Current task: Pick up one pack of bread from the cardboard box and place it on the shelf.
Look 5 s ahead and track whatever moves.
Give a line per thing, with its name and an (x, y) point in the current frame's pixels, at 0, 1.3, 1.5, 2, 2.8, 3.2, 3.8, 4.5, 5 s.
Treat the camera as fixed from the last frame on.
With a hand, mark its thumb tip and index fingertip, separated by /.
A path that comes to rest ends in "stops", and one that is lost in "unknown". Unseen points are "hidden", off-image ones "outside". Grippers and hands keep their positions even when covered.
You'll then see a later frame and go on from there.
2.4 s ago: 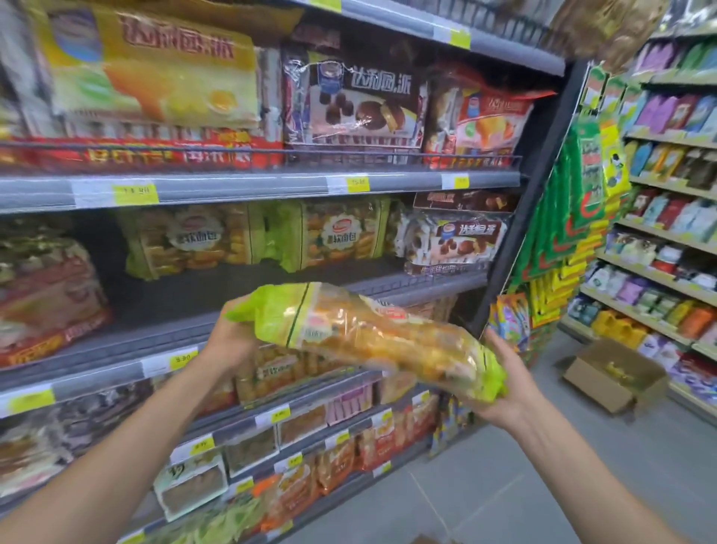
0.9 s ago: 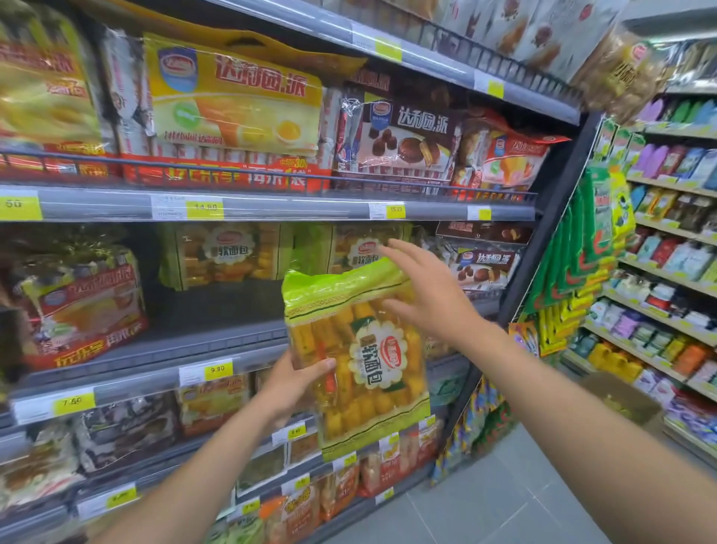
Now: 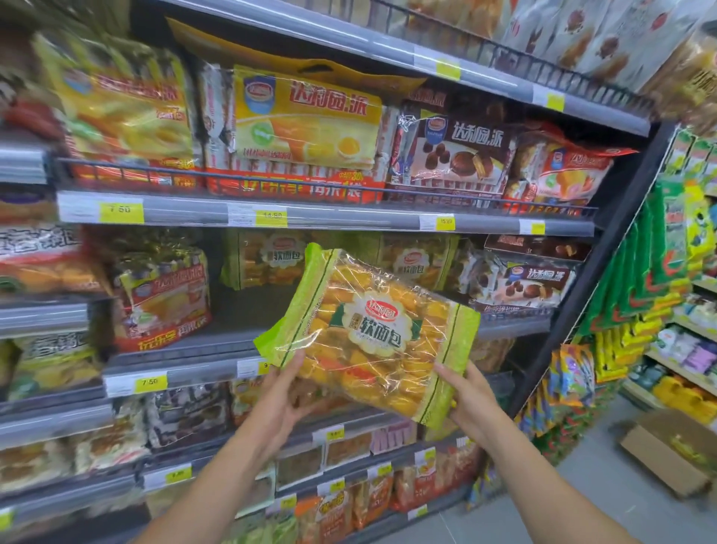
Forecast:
green-edged bread pack: (370, 334) (289, 290) (288, 295) (289, 296) (283, 295) (286, 292) (298, 267) stops
left hand: (302, 350)/(296, 349) (252, 303)/(244, 291) (263, 294)/(256, 292) (259, 311)/(263, 302) (252, 306)/(264, 292) (263, 311)/(267, 296) (302, 348)/(297, 312) (422, 495)/(417, 446) outside
right hand: (431, 365)/(434, 354) (340, 271)/(352, 255) (337, 276)/(350, 264) (324, 307)/(323, 305) (321, 300)/(318, 297) (318, 306)/(316, 298) (348, 340)/(355, 304) (504, 523)/(515, 476) outside

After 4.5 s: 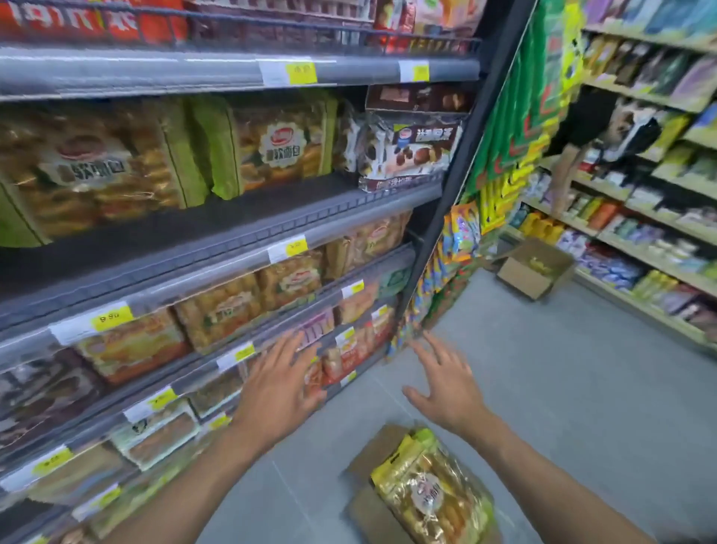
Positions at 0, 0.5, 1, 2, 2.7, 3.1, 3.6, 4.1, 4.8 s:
yellow-edged bread pack: (431, 496) (431, 496) (431, 496) (434, 493) (460, 437) (435, 357) (349, 296) (325, 318) (312, 289)
left hand: (325, 394)/(314, 349) (420, 442)/(408, 412) (404, 481)/(394, 456) (403, 458)/(401, 468) (409, 405)/(403, 416) (366, 335)/(352, 358) (247, 281)/(239, 312) (194, 282)/(204, 301) (206, 291)/(204, 271)
right hand: (404, 389)/(411, 343) (499, 471)/(509, 450) (475, 525)/(489, 521) (473, 523)/(470, 524) (519, 465)/(507, 460) (511, 373)/(497, 371) (445, 287)/(431, 290) (421, 275)/(407, 250) (406, 271)/(393, 282)

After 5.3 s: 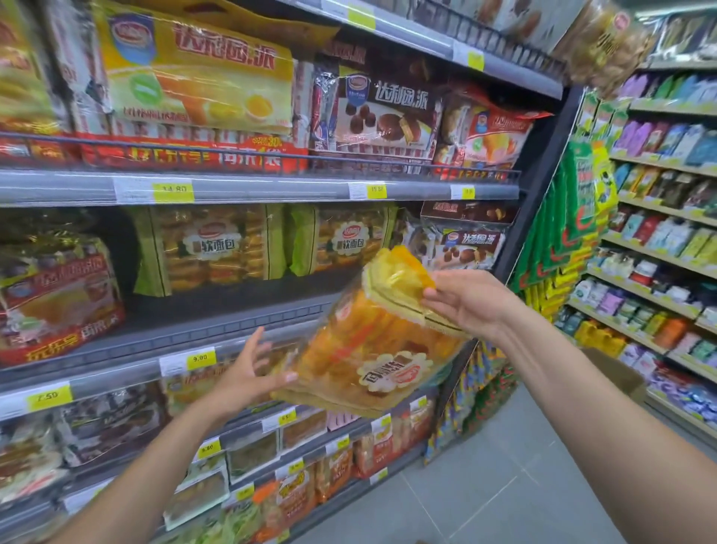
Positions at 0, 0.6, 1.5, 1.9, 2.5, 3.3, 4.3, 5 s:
yellow-edged bread pack: (375, 342) (376, 347) (325, 311) (305, 336) (245, 298) (226, 311) (224, 302) (233, 264)
left hand: (300, 372)/(275, 327) (358, 364)/(348, 344) (253, 330)/(266, 327) (185, 351)/(194, 351) (158, 287)/(143, 282) (190, 301)/(190, 302) (186, 306)/(185, 294) (253, 380)/(254, 356)
right hand: (427, 280)/(421, 279) (385, 252)/(385, 236) (370, 350)/(380, 337) (340, 337)/(350, 321) (272, 253)/(295, 253) (262, 287)/(264, 287) (259, 293)/(257, 287) (331, 369)/(340, 339)

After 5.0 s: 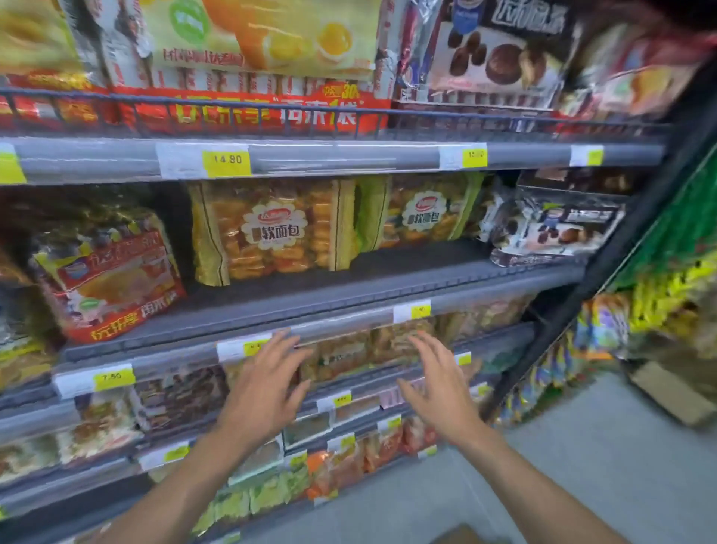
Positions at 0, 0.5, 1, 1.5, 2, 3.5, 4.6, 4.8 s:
green-edged bread pack: hidden outside outside outside outside outside (425, 332) (400, 333)
left hand: (310, 381)/(311, 352) (461, 532)/(462, 488) outside outside outside (552, 498)/(530, 474) (301, 291)/(309, 259) (242, 319)/(281, 283)
right hand: (399, 375)/(408, 338) outside/(594, 541) outside outside outside outside (523, 293)/(521, 296) (488, 280)/(491, 289)

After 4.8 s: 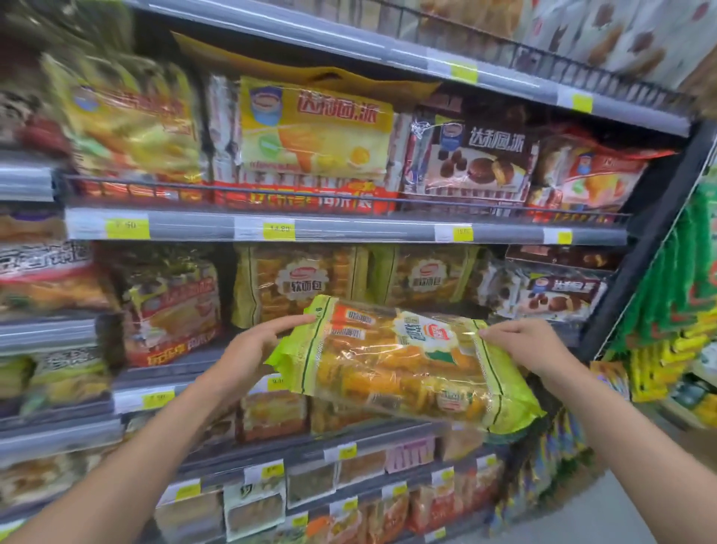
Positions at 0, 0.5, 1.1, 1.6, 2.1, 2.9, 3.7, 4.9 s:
green-edged bread pack: (403, 365) (407, 335) (355, 315) (328, 309) (316, 304) (309, 302) (301, 300) (301, 300)
left hand: (281, 347)/(313, 321) (332, 331)/(335, 293) (286, 319)/(292, 297) (274, 294)/(251, 296) (290, 328)/(262, 336) (274, 327)/(249, 334) (373, 417)/(364, 360) outside
right hand: (476, 329)/(479, 337) (466, 301)/(475, 311) (412, 291)/(400, 301) (387, 313)/(385, 308) (360, 310)/(379, 295) (354, 316)/(372, 308) (447, 432)/(471, 396) outside

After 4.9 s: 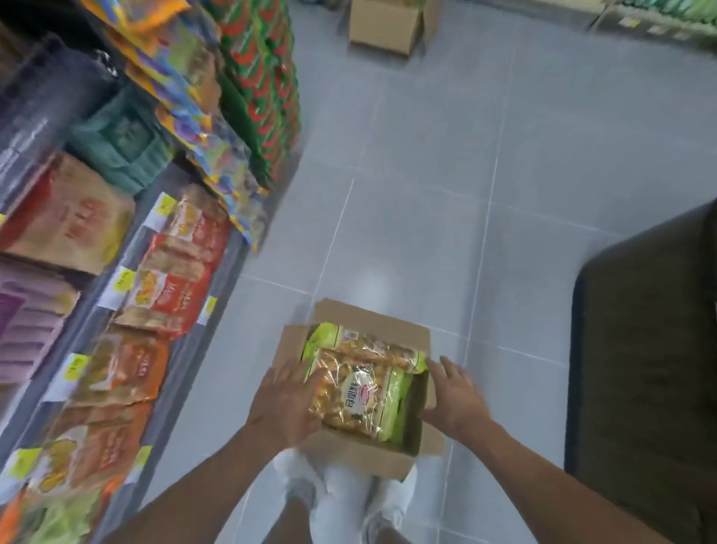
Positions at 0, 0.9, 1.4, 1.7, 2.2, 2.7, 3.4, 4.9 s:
green-edged bread pack: (370, 347) (367, 348) (375, 347) (381, 329) (260, 264) hidden hidden hidden
left hand: (326, 416)/(326, 360) (326, 350)/(339, 330) (317, 349)/(336, 325) (306, 331)/(325, 302) outside/(1, 181) unknown
right hand: (418, 409)/(428, 354) (403, 359)/(400, 351) (422, 353)/(418, 351) (451, 339)/(444, 327) (419, 134)/(396, 111) unknown

